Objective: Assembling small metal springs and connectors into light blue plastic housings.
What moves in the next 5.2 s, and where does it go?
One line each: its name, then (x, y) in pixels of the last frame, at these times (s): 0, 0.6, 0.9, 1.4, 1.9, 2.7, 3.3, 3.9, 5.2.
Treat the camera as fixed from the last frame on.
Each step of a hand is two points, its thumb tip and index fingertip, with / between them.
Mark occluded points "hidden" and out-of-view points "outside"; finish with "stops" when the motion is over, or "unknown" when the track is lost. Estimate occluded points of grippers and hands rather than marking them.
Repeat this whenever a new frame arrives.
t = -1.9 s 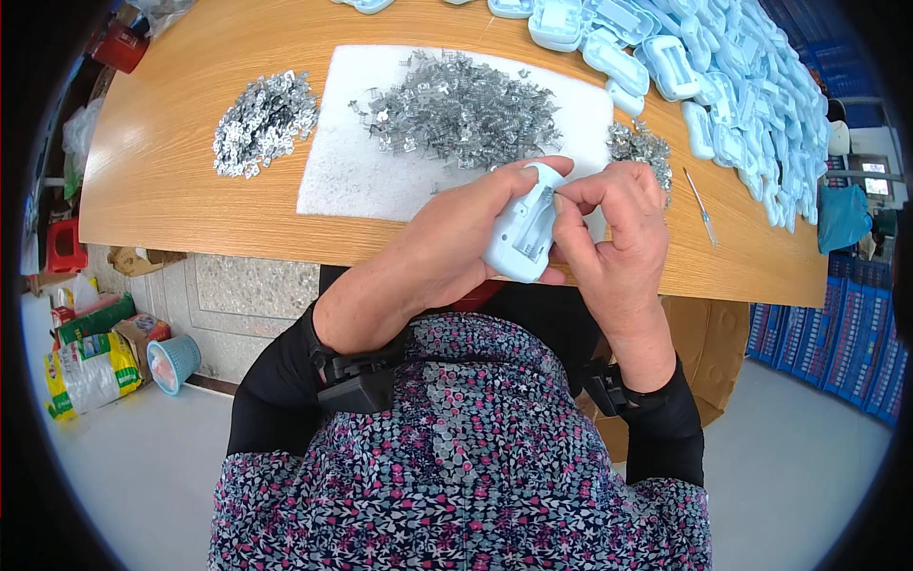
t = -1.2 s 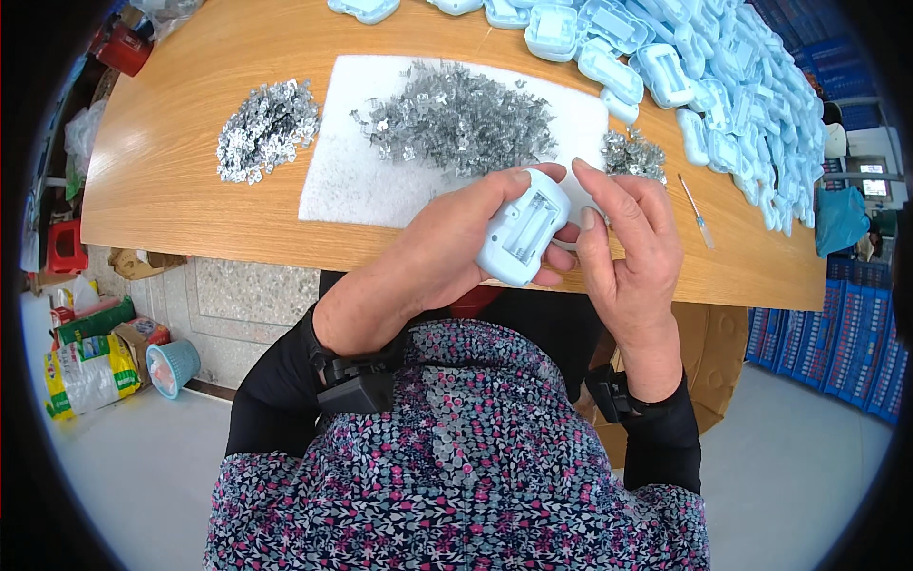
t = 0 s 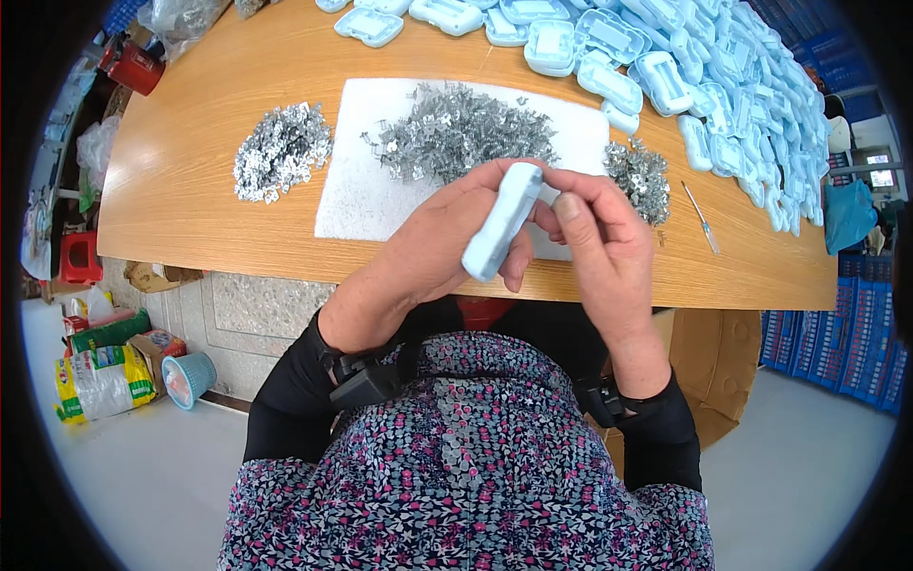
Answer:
light blue plastic housing: (502, 221) (496, 231) (464, 248) (331, 266) (294, 229) (399, 219) (417, 211) (450, 229) (429, 227)
small metal connector: hidden hidden hidden hidden (322, 172) (407, 178) hidden hidden hidden
left hand: (509, 186)/(551, 183) (493, 183)/(543, 200) (458, 223)/(506, 195) (312, 245)/(346, 194) (276, 201)/(311, 163) (355, 169)/(422, 152) (374, 162)/(439, 153) (427, 191)/(454, 164) (413, 176)/(472, 159)
right hand: (569, 205)/(551, 184) (541, 205)/(541, 180) (589, 192)/(583, 175) (333, 154)/(336, 149) (323, 155)/(337, 158) (419, 179)/(420, 175) (466, 209)/(436, 154) (475, 186)/(468, 175) (467, 180)/(467, 178)

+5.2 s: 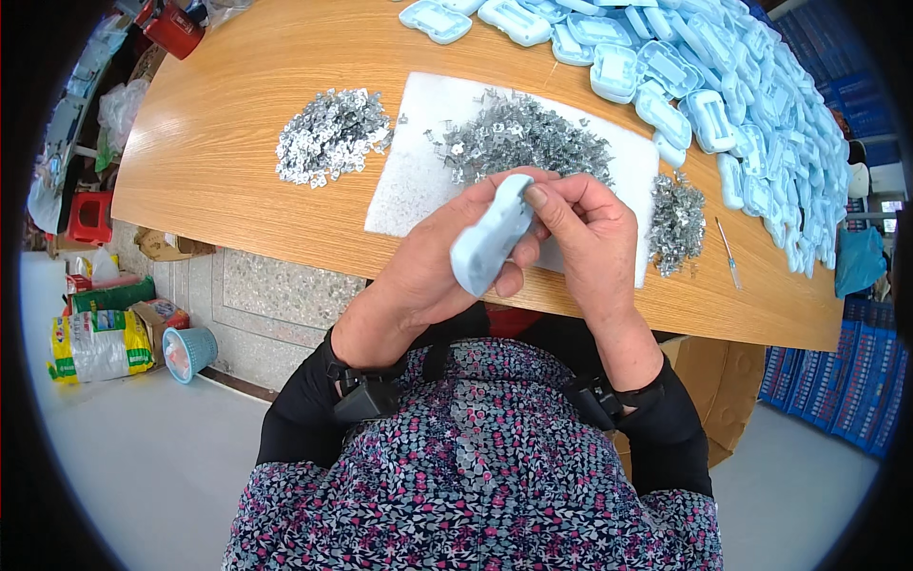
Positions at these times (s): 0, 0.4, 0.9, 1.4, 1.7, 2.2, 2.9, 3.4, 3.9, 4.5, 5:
light blue plastic housing: (492, 236) (495, 222) (724, 356) hidden hidden hidden hidden hidden hidden hidden hidden
left hand: (487, 184)/(541, 174) (494, 161)/(553, 157) (599, 276)/(605, 254) (508, 323)/(528, 299) (452, 323)/(453, 302) (486, 311)/(482, 295) (520, 266)/(521, 260) (452, 257)/(457, 239) (187, 267)/(214, 237) (183, 17)/(158, 32) (176, 22)/(159, 31)
right hand: (533, 195)/(532, 192) (595, 202)/(592, 186) (749, 356)/(747, 338) (709, 379)/(702, 382) (625, 301)/(624, 306) (608, 277)/(627, 256) (621, 265)/(639, 248) (589, 260)/(614, 248) (591, 339)/(623, 301) (612, 370)/(626, 342) (784, 283)/(789, 257)

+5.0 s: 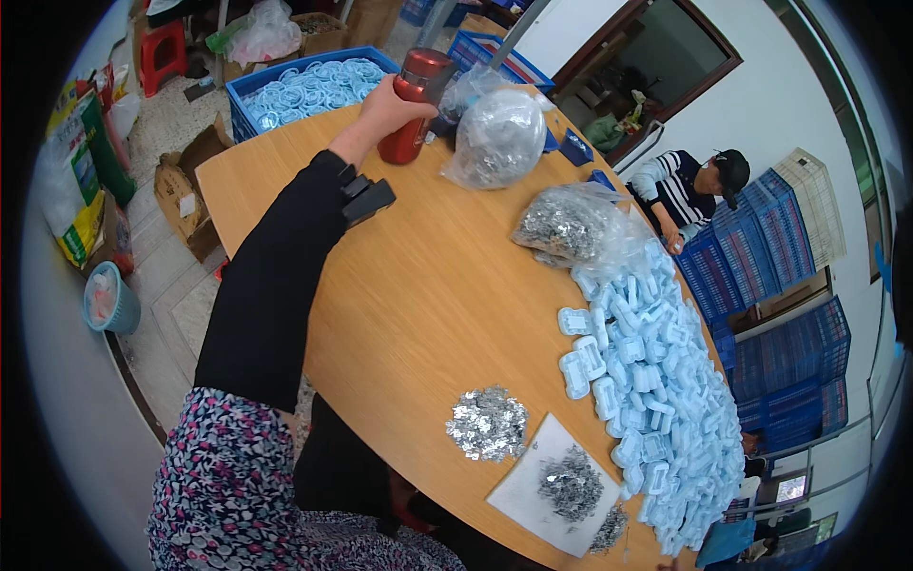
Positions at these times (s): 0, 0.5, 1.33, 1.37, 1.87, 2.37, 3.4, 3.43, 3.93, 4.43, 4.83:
red thermos bottle: (408, 120) (393, 305) (402, 322) (401, 323) (376, 327) (366, 309) (241, 490) (244, 490) (247, 481) (253, 491) (256, 502)
red thermos lid: (427, 69) (457, 239) (437, 272) (437, 271) (407, 275) (387, 281) (213, 569) (219, 552) outside (244, 532) outside
left hand: (436, 113)/(412, 84) (420, 341)/(430, 251) (408, 357)/(438, 269) (406, 359)/(440, 272) (367, 361)/(392, 247) (406, 345)/(335, 258) (284, 538)/(231, 453) (284, 535)/(232, 451) (286, 523)/(230, 448) (287, 531)/(240, 463) (285, 541)/(248, 479)
right hand: (664, 567)/(670, 558) (516, 401)/(550, 354) (451, 376)/(461, 298) (447, 379)/(457, 303) (368, 410)/(410, 326) (422, 333)/(477, 257) (267, 560)/(198, 508) (279, 549)/(211, 489) (259, 556)/(161, 514) (310, 537)/(244, 488) (309, 558)/(220, 548)

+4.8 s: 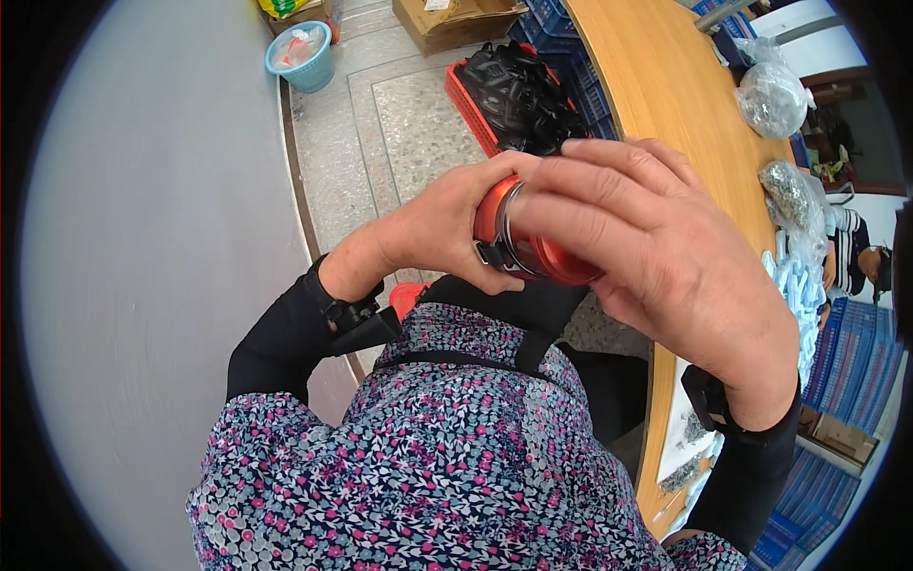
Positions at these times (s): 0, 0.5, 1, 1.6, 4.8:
red thermos bottle: (499, 226) (499, 229) (498, 214) (640, 279) hidden
red thermos lid: (559, 240) (567, 242) (716, 183) (679, 210) hidden
left hand: (513, 281)/(550, 180) (507, 286)/(549, 181) (497, 302)/(530, 134) (633, 312)/(738, 159) unknown
right hand: (605, 285)/(536, 204) (614, 284)/(552, 191) (712, 215)/(726, 148) (671, 245)/(681, 177) (632, 246)/(637, 179)

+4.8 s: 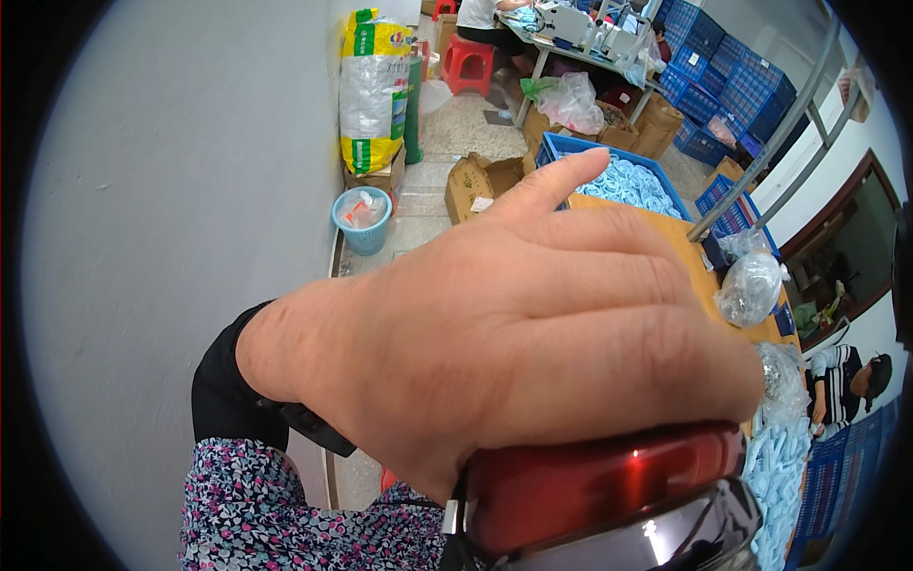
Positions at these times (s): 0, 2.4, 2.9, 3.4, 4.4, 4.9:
right hand: (596, 444)/(609, 393) (596, 445)/(609, 395) (595, 446)/(609, 393) (597, 450)/(610, 392) (586, 436)/(587, 363) (588, 442)/(587, 366)

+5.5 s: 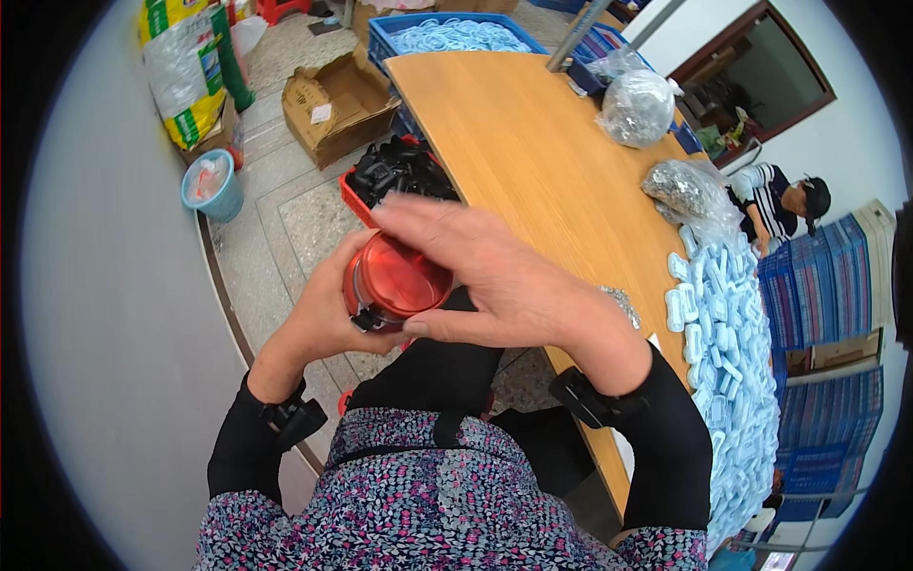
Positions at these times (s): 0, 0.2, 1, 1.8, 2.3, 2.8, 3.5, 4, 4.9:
red thermos bottle: (367, 290) (372, 267) (422, 229) (590, 67) (575, 75) (579, 79) (584, 84) stops
red thermos lid: (405, 271) (444, 231) (643, 205) (610, 32) (593, 38) (597, 43) (602, 49) stops
light blue plastic housing: hidden hidden hidden (695, 435) (695, 435) (695, 435) (695, 435) (694, 436) (670, 454)
left hand: (409, 338)/(393, 235) (413, 304)/(371, 219) (448, 305)/(424, 182) (596, 73)/(573, 40) (574, 58)/(565, 45) (606, 175)/(610, 167) (551, 239)/(549, 224) (548, 235)/(545, 223) (631, 400)/(650, 372)
right hand: (414, 320)/(398, 197) (387, 288)/(423, 184) (422, 257)/(482, 116) (710, 484)/(731, 468) (695, 527)/(711, 521) (722, 323)/(732, 305) (695, 484)/(691, 480) (691, 461)/(701, 453) (660, 471)/(678, 461)

